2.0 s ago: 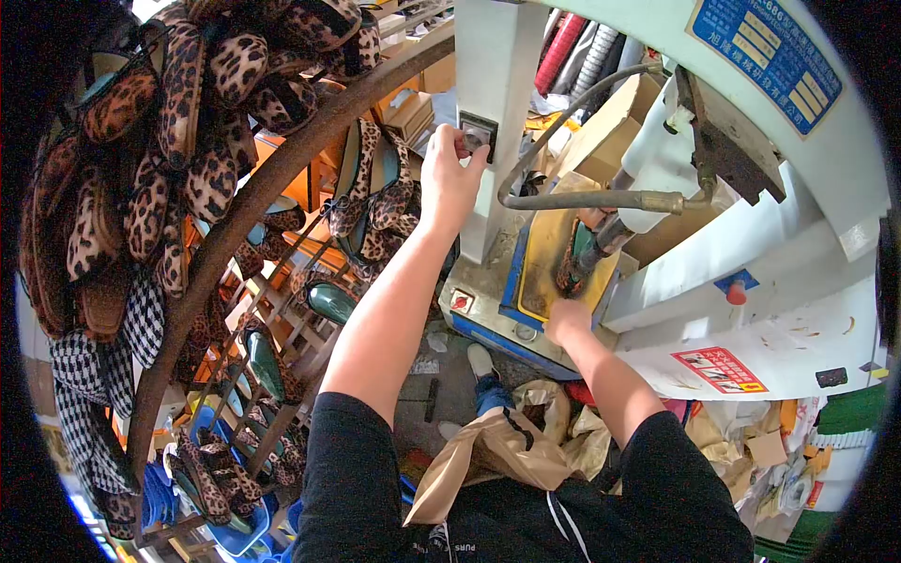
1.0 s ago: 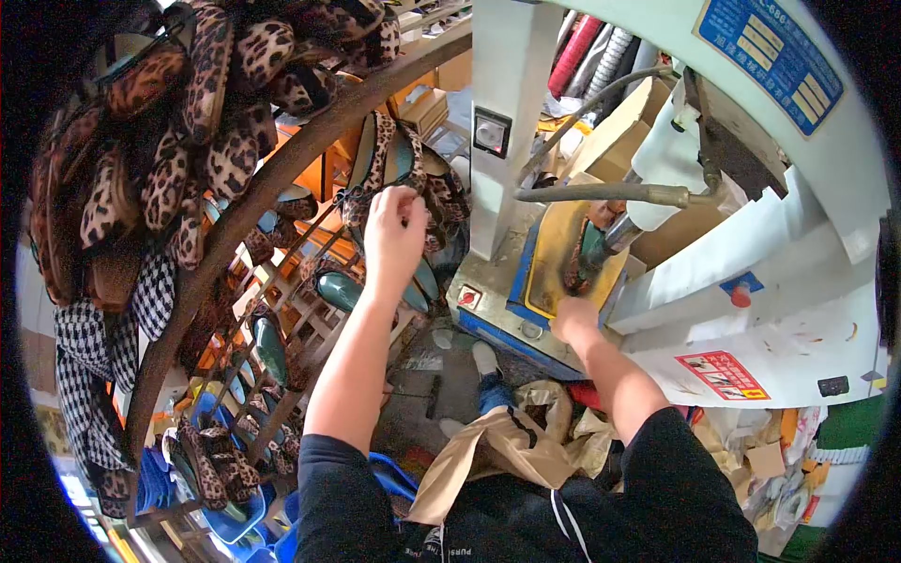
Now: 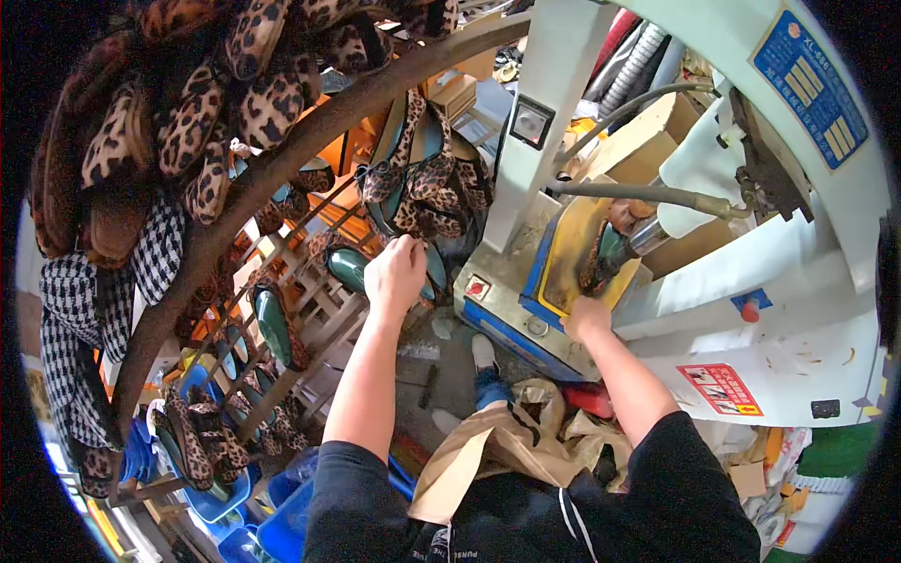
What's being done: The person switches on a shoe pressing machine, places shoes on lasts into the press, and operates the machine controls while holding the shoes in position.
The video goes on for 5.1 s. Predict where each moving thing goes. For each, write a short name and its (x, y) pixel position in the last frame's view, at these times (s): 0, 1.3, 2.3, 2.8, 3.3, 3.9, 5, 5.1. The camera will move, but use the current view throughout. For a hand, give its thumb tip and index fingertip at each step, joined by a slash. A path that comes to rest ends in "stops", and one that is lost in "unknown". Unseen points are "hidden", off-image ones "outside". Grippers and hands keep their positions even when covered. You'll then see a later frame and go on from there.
left hand: (420, 246)/(412, 248) (365, 264)/(369, 245) (366, 265)/(368, 252) stops

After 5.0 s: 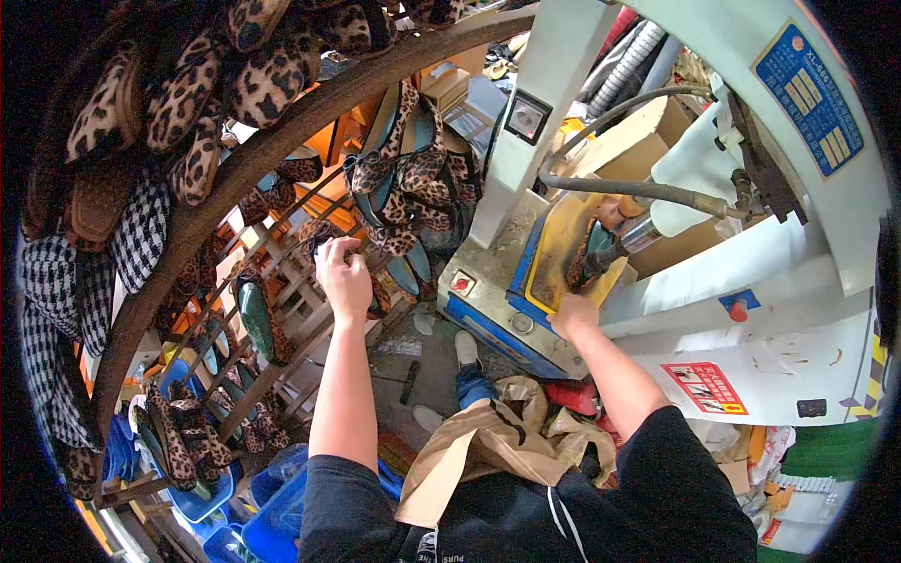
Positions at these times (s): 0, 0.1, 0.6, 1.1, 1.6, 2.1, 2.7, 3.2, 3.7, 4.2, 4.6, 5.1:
leopard-print shoe on green last: (345, 266) (345, 266) (345, 266) (345, 266) (345, 266) (345, 266) (345, 266) (345, 266) (316, 254) (295, 262) stops
left hand: (354, 257)/(355, 245) (354, 257)/(355, 245) (351, 256)/(354, 244) (351, 257)/(354, 245) (353, 255)/(355, 244) (353, 255)/(355, 245) (353, 256)/(354, 245) (355, 263)/(318, 246) (322, 256)/(289, 235) (291, 345)/(287, 335) (302, 319)/(299, 304) (320, 272)/(313, 257)

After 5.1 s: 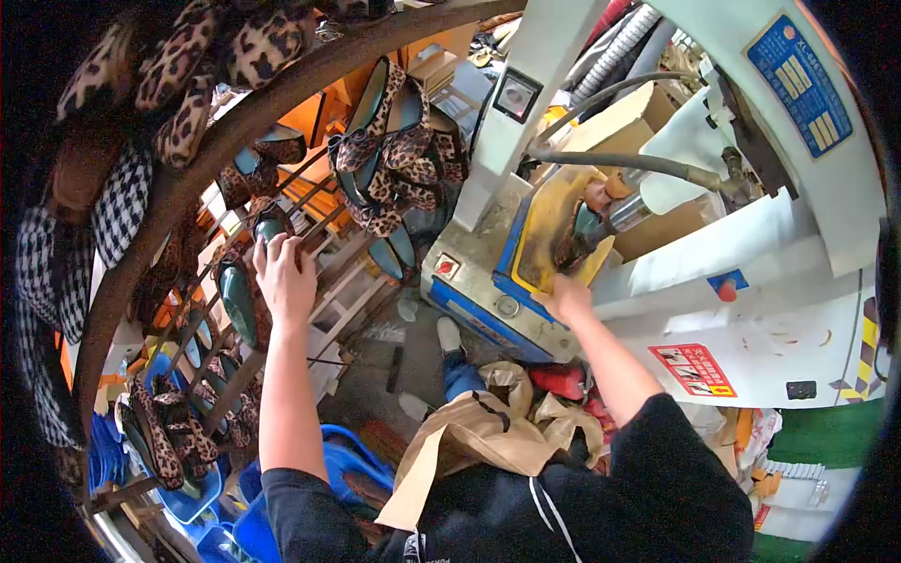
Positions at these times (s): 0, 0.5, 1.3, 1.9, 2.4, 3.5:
leopard-print shoe on green last: (583, 228) (583, 228) (581, 221) (580, 221) (584, 222) (560, 201)
right hand: (538, 292)/(556, 286) (554, 244)/(585, 252) (560, 251)/(575, 248) (560, 249)/(578, 255) (560, 250)/(578, 260) (576, 258)/(585, 245)

